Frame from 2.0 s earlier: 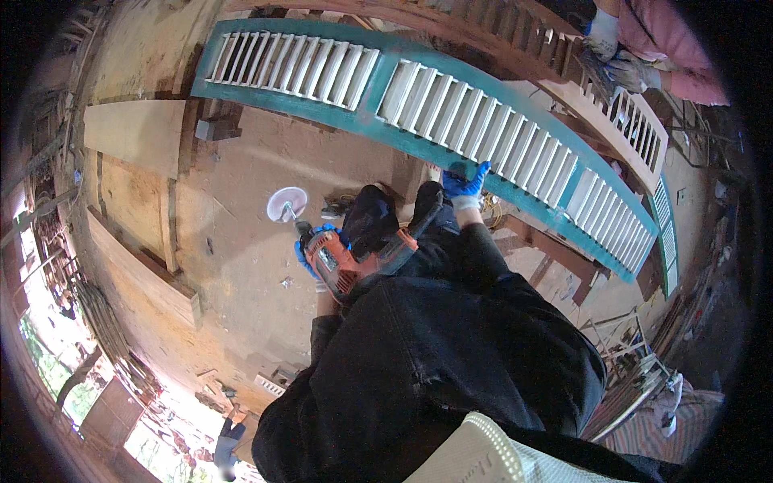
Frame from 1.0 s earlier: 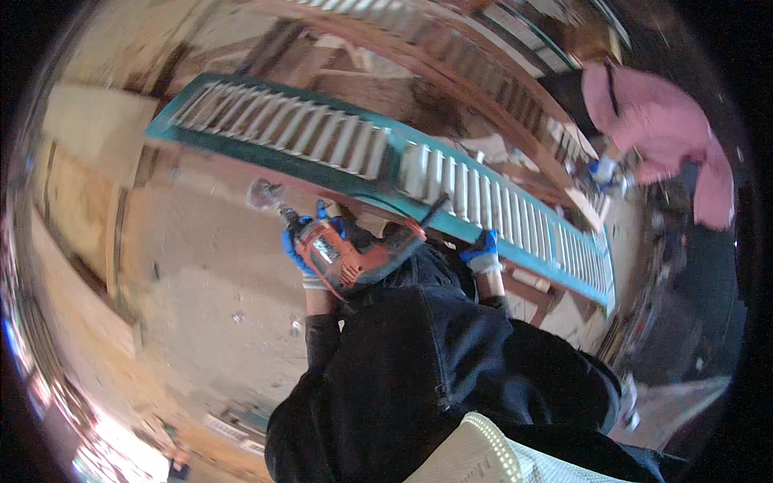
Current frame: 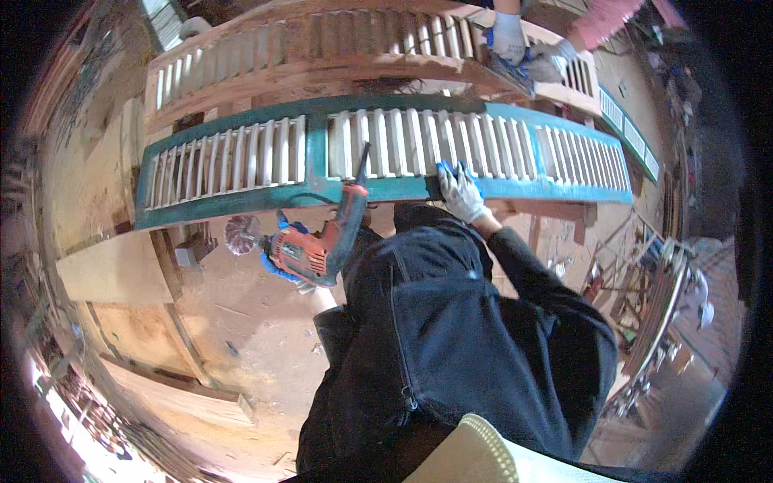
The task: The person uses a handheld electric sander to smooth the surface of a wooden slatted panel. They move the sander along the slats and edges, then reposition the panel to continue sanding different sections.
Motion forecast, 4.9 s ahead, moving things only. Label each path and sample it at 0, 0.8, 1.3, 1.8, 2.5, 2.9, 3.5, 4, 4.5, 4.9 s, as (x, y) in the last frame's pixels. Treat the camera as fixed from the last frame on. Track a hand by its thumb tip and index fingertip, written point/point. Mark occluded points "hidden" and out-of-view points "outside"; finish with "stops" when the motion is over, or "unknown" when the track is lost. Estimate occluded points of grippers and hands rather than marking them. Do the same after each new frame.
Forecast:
orange electric drill with sanding wheel: (302, 255) (331, 274) (314, 270) (327, 268) (326, 252) (331, 250) (362, 284) (312, 302) (251, 323) (234, 311)
louvered wooden shutter with one teal side: (399, 145) (398, 154) (405, 182) (374, 127) (380, 142) (385, 163) (364, 137) stops
small dark piece of sandpaper: (435, 186) (443, 190) (441, 198) (431, 90) (413, 104) (411, 123) hidden hidden hidden hidden
left hand: (270, 246)/(277, 228) (287, 269)/(295, 253) (288, 257)/(298, 241) (283, 267)/(292, 247) (283, 271)/(289, 250) (284, 254)/(296, 235) (314, 290)/(321, 270) (271, 310)/(277, 292) (223, 333)/(227, 317) (207, 324)/(207, 309)
right hand: (447, 188)/(443, 165) (457, 196)/(444, 163) (462, 204)/(441, 171) (428, 108)/(426, 82) (418, 84)/(413, 87) (415, 114)/(417, 107) (459, 219)/(459, 219) (410, 211)/(412, 208) (392, 227)/(395, 224) (373, 217)/(373, 210)

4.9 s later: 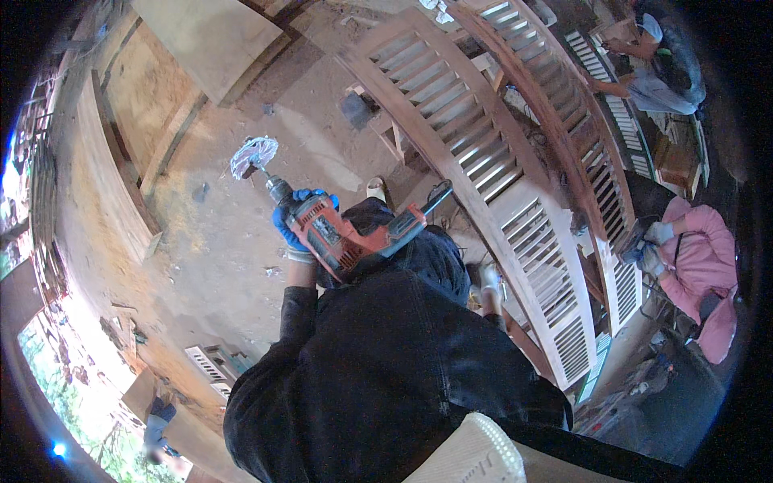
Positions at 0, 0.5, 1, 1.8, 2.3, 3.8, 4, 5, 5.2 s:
orange electric drill with sanding wheel: (329, 235) (358, 243) (363, 264) (385, 281) (462, 234) (449, 105) (463, 94) (437, 108) (418, 118)
left hand: (275, 213)/(295, 199) (308, 226)/(322, 210) (317, 246)/(334, 230) (342, 263)/(369, 250) (411, 191)/(438, 179) (421, 80)/(432, 82) (429, 72)/(440, 76) (417, 76)/(426, 82) (401, 80)/(408, 86)
right hand: (473, 267)/(477, 262) (412, 262)/(392, 225) (418, 274)/(401, 251) (527, 229)/(510, 205) (536, 226)/(530, 217) (497, 84)/(494, 89) (507, 67)/(505, 75) (490, 90)/(487, 97) (471, 111)/(470, 116)

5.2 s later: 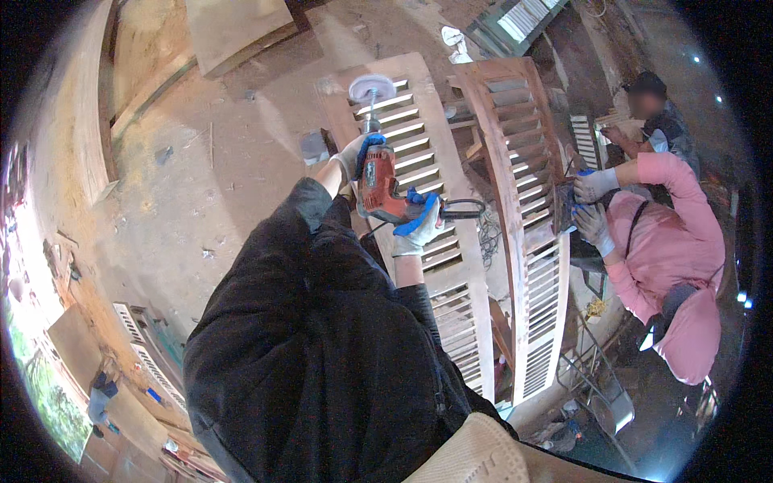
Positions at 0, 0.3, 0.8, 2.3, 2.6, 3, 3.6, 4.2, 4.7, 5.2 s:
orange electric drill with sanding wheel: (379, 182) (383, 169) (394, 183) (402, 191) (417, 193) (460, 164) (457, 164) (415, 179) (447, 176) (461, 169)
left hand: (381, 135)/(386, 143) (377, 122)/(381, 129) (391, 141)/(399, 150) (402, 150)/(407, 159) (409, 153)/(416, 161) (439, 126)/(452, 133) (448, 117)/(454, 123) (405, 140)/(411, 146) (434, 140)/(440, 148) (446, 133)/(452, 141)
right hand: (433, 197)/(430, 200) (447, 177)/(436, 180) (451, 188)/(443, 193) (456, 206)/(450, 208) (470, 201)/(466, 203) (515, 146)/(508, 151) (522, 178)/(511, 181) (477, 184)/(470, 188) (501, 176)/(495, 179) (511, 162)/(508, 169)

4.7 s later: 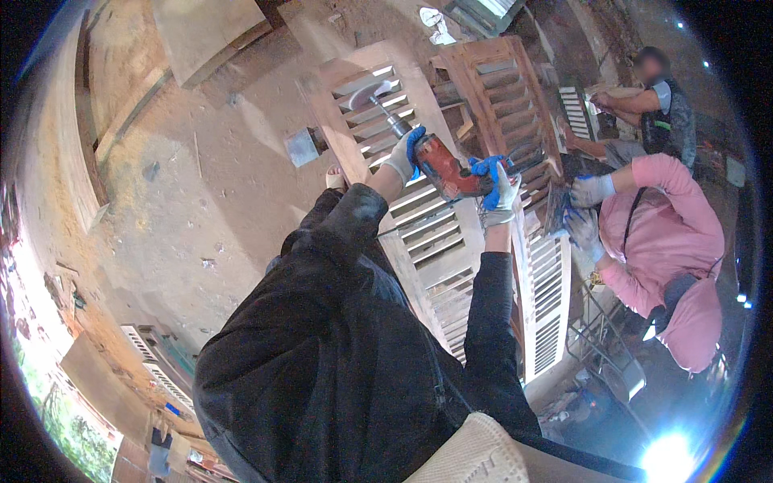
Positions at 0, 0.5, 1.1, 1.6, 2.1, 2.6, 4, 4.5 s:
orange electric drill with sanding wheel: (438, 164) (452, 156) (448, 148) (418, 183) (422, 195) (398, 200) (447, 172) (396, 202)
left hand: (421, 128)/(429, 135) (433, 120)/(440, 128) (428, 109)/(438, 118) (406, 137)/(408, 145) (413, 143)/(413, 149) (393, 155)/(394, 162) (429, 129)/(440, 138) (388, 154)/(388, 163)
right hand: (495, 161)/(489, 165) (504, 145)/(501, 152) (505, 147)/(502, 145) (475, 184)/(469, 190) (478, 216)/(472, 216) (442, 213)/(439, 215) (498, 164)/(497, 169) (446, 212)/(445, 213)

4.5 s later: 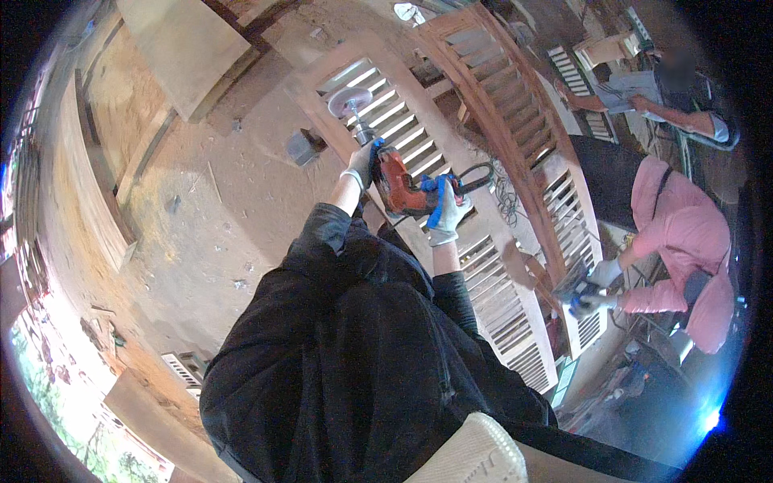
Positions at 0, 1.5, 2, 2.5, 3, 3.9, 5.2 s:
orange electric drill with sanding wheel: (396, 180) (394, 177) (413, 181) (420, 185) (402, 191) (456, 137) (425, 205)
left hand: (380, 138)/(384, 147) (378, 135)/(387, 142) (402, 152)/(409, 154) (410, 146)/(414, 152) (392, 150)/(397, 157) (431, 106)/(445, 110) (411, 165)/(418, 171)
right hand: (444, 177)/(444, 180) (444, 169)/(442, 170) (458, 179)/(455, 181) (472, 187)/(470, 190) (457, 187)/(455, 188) (502, 105)/(505, 106) (477, 206)/(475, 205)

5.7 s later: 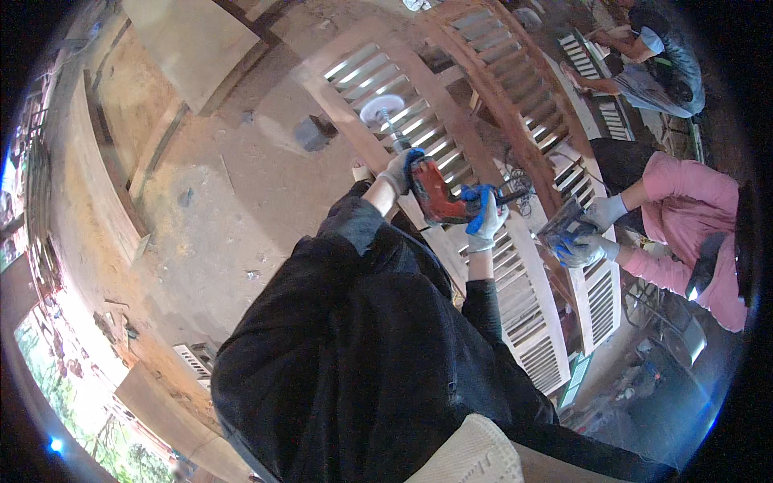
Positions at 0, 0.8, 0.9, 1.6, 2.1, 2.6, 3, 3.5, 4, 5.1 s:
orange electric drill with sanding wheel: (431, 190) (467, 161) (471, 157) (463, 164) (428, 186) (443, 195) (438, 205) (449, 195) (460, 185) (459, 219)
left hand: (422, 152)/(426, 158) (447, 126)/(454, 133) (449, 124)/(455, 131) (443, 127)/(453, 135) (415, 148)/(423, 153) (427, 158)/(437, 167) (426, 162)/(429, 168) (434, 158)/(446, 166) (442, 150)/(451, 158) (434, 175)/(439, 180)
right hand: (485, 189)/(486, 189) (516, 145)/(514, 146) (519, 139)/(517, 138) (523, 160)/(521, 161) (488, 184)/(482, 184) (497, 191)/(495, 190) (493, 206)/(489, 206) (503, 192)/(502, 191) (517, 175)/(516, 174) (499, 221)/(498, 220)

